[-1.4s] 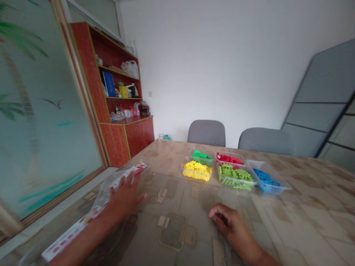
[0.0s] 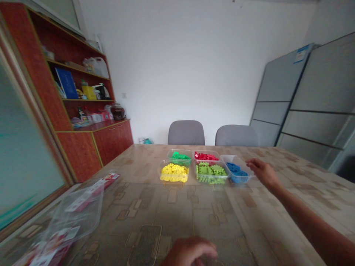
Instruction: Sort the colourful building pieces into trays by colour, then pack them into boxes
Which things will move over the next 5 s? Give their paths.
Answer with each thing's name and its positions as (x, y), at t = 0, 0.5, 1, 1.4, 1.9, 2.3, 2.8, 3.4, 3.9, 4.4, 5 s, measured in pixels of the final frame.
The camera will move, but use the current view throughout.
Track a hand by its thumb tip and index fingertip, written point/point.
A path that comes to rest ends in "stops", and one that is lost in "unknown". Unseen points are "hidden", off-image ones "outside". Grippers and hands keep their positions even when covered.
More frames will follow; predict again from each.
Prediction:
clear tray of blue pieces: (237, 171) (237, 170) (242, 172) (260, 214) (201, 241) (192, 240) (191, 243) (192, 246) (196, 248) (196, 248) (200, 250)
plain clear plastic lid: (78, 211) (78, 211) (78, 211) (78, 211) (78, 211) (78, 211) (77, 215) (92, 220) (170, 205) (201, 233) (203, 241)
right hand: (248, 163)/(246, 164) (234, 155)/(233, 154) (241, 162)/(241, 161) (248, 195)/(245, 198) outside/(199, 210) (205, 237)/(192, 221) (205, 257)/(192, 225) (208, 263)/(193, 223) (214, 206)/(204, 192) (214, 196)/(219, 207) (215, 207)/(220, 218)

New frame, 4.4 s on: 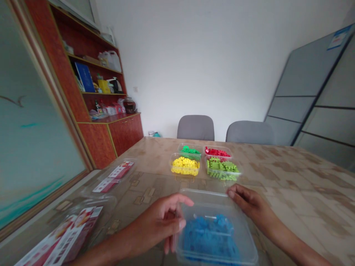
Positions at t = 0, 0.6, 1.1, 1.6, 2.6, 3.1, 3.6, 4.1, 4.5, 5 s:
clear tray of blue pieces: (212, 238) (213, 240) (213, 241) (214, 240) (214, 244) (217, 242) (213, 239) (216, 230) (263, 205) (283, 176)
plain clear plastic lid: (214, 225) (215, 232) (216, 233) (216, 232) (214, 235) (217, 234) (213, 231) (217, 223) (263, 198) (284, 171)
left hand: (189, 221)/(193, 205) (187, 232)/(189, 200) (189, 208)/(188, 206) (186, 208)/(190, 196) outside/(212, 216) unknown
right hand: (229, 191)/(233, 202) (229, 201)/(233, 213) (228, 200)/(232, 213) (228, 201)/(232, 213) (222, 259)/(212, 212) (226, 240)/(216, 206) (222, 244)/(212, 218) (228, 247)/(212, 217) (271, 219)/(257, 199) (298, 184)/(284, 174)

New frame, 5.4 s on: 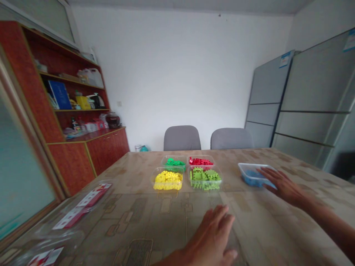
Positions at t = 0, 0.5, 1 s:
left hand: (234, 260)/(234, 219) (190, 235)/(200, 208) (180, 236)/(191, 211)
right hand: (263, 182)/(256, 171) (214, 184)/(207, 175) (206, 184)/(199, 181)

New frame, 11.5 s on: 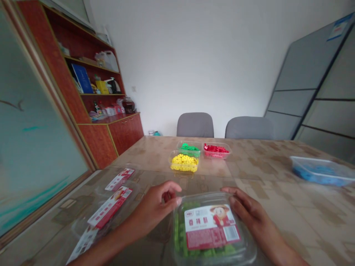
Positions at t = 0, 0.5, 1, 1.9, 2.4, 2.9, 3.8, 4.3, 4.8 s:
clear tray of lime green pieces: (211, 238) (205, 237) (204, 236) (206, 235) (206, 238) (210, 236) (204, 243) (203, 239) (201, 232)
clear lid with red and white label: (211, 226) (207, 227) (207, 226) (207, 226) (208, 227) (209, 226) (204, 229) (203, 227) (200, 224)
left hand: (180, 198)/(182, 195) (181, 202)/(176, 206) (180, 201)/(178, 206) (180, 201)/(179, 204) (182, 202)/(180, 205) (199, 242)/(205, 207) outside/(201, 210) outside/(193, 207) (188, 252)/(192, 198)
right hand: (229, 197)/(221, 192) (224, 201)/(218, 198) (221, 198)/(217, 200) (222, 195)/(217, 197) (218, 194)/(218, 202) (218, 194)/(218, 204) (211, 232)/(203, 203) outside/(202, 209) (213, 228)/(202, 209)

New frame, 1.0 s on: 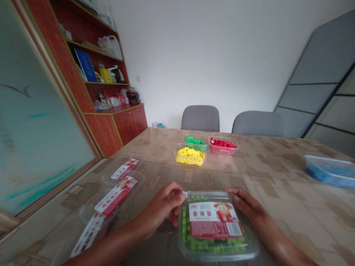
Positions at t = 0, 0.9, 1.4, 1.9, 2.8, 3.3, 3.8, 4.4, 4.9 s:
clear tray of lime green pieces: (215, 233) (217, 233) (218, 235) (222, 234) (214, 240) (213, 235) (209, 227) stops
clear lid with red and white label: (215, 222) (216, 222) (216, 223) (218, 222) (211, 224) (211, 222) (207, 218) stops
left hand: (187, 194)/(184, 199) (187, 194)/(185, 197) (189, 196)/(186, 198) (207, 238)/(215, 203) outside/(209, 204) (206, 260)/(200, 201) (195, 246)/(200, 193) (186, 204)/(190, 184) (184, 198)/(185, 181)
right hand: (232, 194)/(226, 195) (232, 191)/(225, 193) (227, 190)/(227, 198) (228, 190)/(226, 200) (219, 227)/(210, 198) (221, 264)/(210, 204) (219, 223)/(210, 204) (218, 225)/(208, 204) (219, 229)/(208, 203)

